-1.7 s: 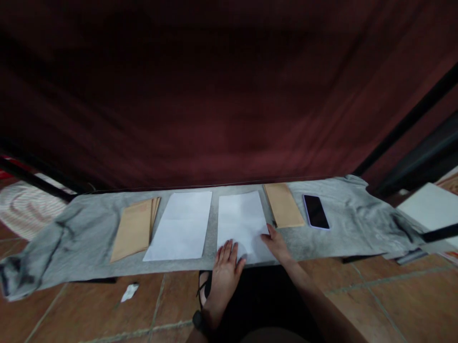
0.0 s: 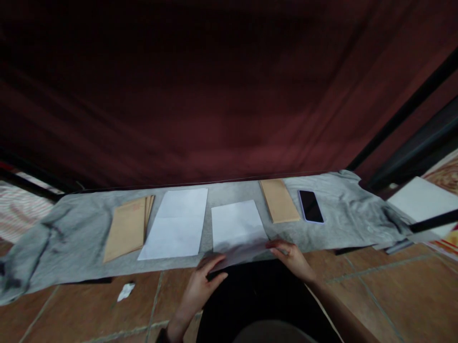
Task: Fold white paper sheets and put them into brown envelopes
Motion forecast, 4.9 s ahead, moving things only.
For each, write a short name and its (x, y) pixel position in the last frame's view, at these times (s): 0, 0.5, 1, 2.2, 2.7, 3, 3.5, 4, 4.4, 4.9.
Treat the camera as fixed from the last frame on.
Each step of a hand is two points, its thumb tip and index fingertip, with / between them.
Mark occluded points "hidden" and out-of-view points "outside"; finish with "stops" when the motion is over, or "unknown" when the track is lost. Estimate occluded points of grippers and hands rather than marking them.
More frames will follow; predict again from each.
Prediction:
white paper sheet: (238, 232) (235, 223) stops
left hand: (223, 271)/(225, 259) (213, 239)/(215, 246) (213, 236)/(214, 237) (242, 235)/(238, 221) (231, 241)/(225, 226) (224, 244)/(218, 230) (240, 239)/(238, 222) (233, 229)/(230, 216) (226, 228)/(218, 216) (235, 224)/(233, 212)
right hand: (272, 250)/(267, 251) (264, 221)/(262, 215) (261, 223)/(260, 214) (239, 236)/(234, 222) (249, 235)/(247, 222) (260, 235)/(258, 222) (248, 235)/(244, 222) (238, 225)/(236, 216) (249, 221)/(250, 209) (242, 219)/(239, 211)

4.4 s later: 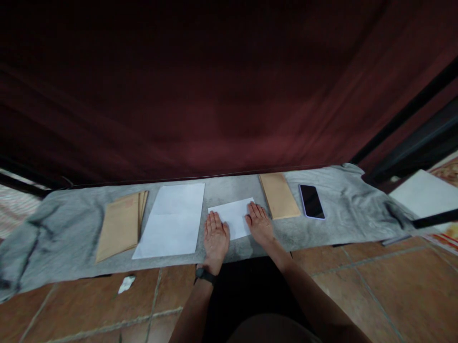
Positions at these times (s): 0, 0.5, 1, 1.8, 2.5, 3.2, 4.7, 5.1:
white paper sheet: (235, 219) (235, 220) (233, 219) (234, 219) (233, 219) (235, 221) (235, 220) (238, 204)
left hand: (223, 225)/(216, 213) (233, 221)/(231, 208) (228, 219)/(223, 206) (221, 226)/(214, 213) (217, 231)/(213, 218) (236, 246)/(236, 231) (235, 246)/(228, 231) (240, 227)/(241, 222)
right hand: (247, 217)/(249, 205) (240, 216)/(237, 207) (239, 214)/(237, 204) (251, 215)/(251, 204) (257, 222)/(258, 215) (243, 241)/(238, 230) (258, 222)/(257, 219) (252, 217)/(246, 210)

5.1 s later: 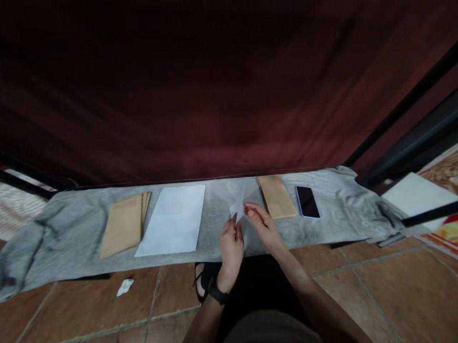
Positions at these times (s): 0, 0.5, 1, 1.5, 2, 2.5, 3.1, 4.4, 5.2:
white paper sheet: (237, 202) (231, 217) stops
left hand: (239, 224)/(240, 219) (236, 228)/(235, 234) (236, 241)/(234, 229) (239, 244)/(229, 228) (231, 244)/(216, 230) (235, 236)/(235, 222) (229, 232)/(224, 219) (228, 225)/(223, 213) (233, 220)/(232, 208)
right hand: (250, 213)/(244, 207) (249, 229)/(243, 220) (240, 238)/(233, 226) (242, 239)/(240, 225) (249, 238)/(251, 222) (240, 233)/(238, 221) (243, 228)/(244, 216) (240, 223)/(241, 211) (233, 216)/(232, 208)

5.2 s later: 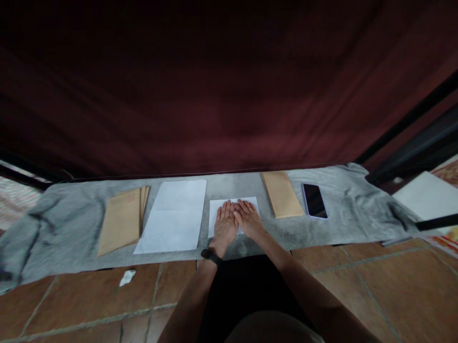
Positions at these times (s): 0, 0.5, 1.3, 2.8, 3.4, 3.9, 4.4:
white paper sheet: (234, 215) (234, 215) (234, 216) (234, 216) (238, 193) (237, 228) (239, 226)
left hand: (235, 218)/(234, 205) (230, 213)/(226, 201) (222, 220)/(213, 209) (207, 258)/(207, 251) (205, 265)/(205, 266) (223, 254)/(224, 243) (224, 252)/(231, 246)
right hand: (236, 214)/(234, 206) (240, 211)/(240, 201) (248, 213)/(254, 201) (257, 217)/(257, 218) (257, 209)/(252, 207) (247, 248)/(242, 250) (265, 245)/(251, 240)

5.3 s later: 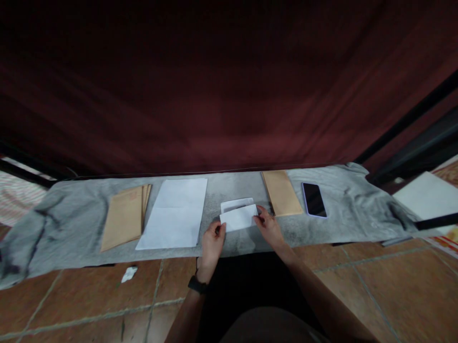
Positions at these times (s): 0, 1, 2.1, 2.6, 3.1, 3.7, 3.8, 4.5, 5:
left hand: (224, 225)/(224, 226) (223, 213)/(222, 217) (224, 215)/(223, 214) (244, 236)/(236, 219) (234, 236)/(225, 221) (241, 231)/(241, 216) (240, 229)/(241, 214) (234, 226)/(227, 212) (234, 225)/(226, 212)
right hand: (256, 218)/(256, 208) (254, 209)/(255, 203) (239, 234)/(236, 222) (245, 234)/(241, 220) (254, 233)/(254, 218) (243, 227)/(239, 215) (240, 226)/(237, 213) (250, 225)/(253, 209) (249, 221)/(249, 209)

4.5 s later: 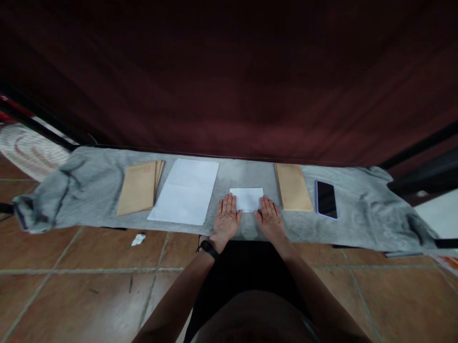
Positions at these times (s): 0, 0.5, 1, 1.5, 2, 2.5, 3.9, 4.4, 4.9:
white paper sheet: (246, 200) (246, 200) (246, 199) (247, 199) (246, 199) (247, 199) (250, 203) (250, 216) (248, 205)
left hand: (240, 212)/(235, 197) (240, 212)/(234, 198) (244, 211)/(244, 197) (239, 206)/(238, 192) (244, 205)/(243, 192) (241, 203)/(239, 191) (245, 200)/(245, 198) (243, 212)/(244, 208) (236, 208)/(230, 192)
right hand: (256, 213)/(262, 199) (256, 210)/(257, 198) (248, 208)/(245, 198) (253, 205)/(257, 193) (254, 201)/(254, 191) (255, 200)/(258, 189) (249, 208)/(246, 207) (263, 204)/(262, 201) (265, 205)/(264, 202)

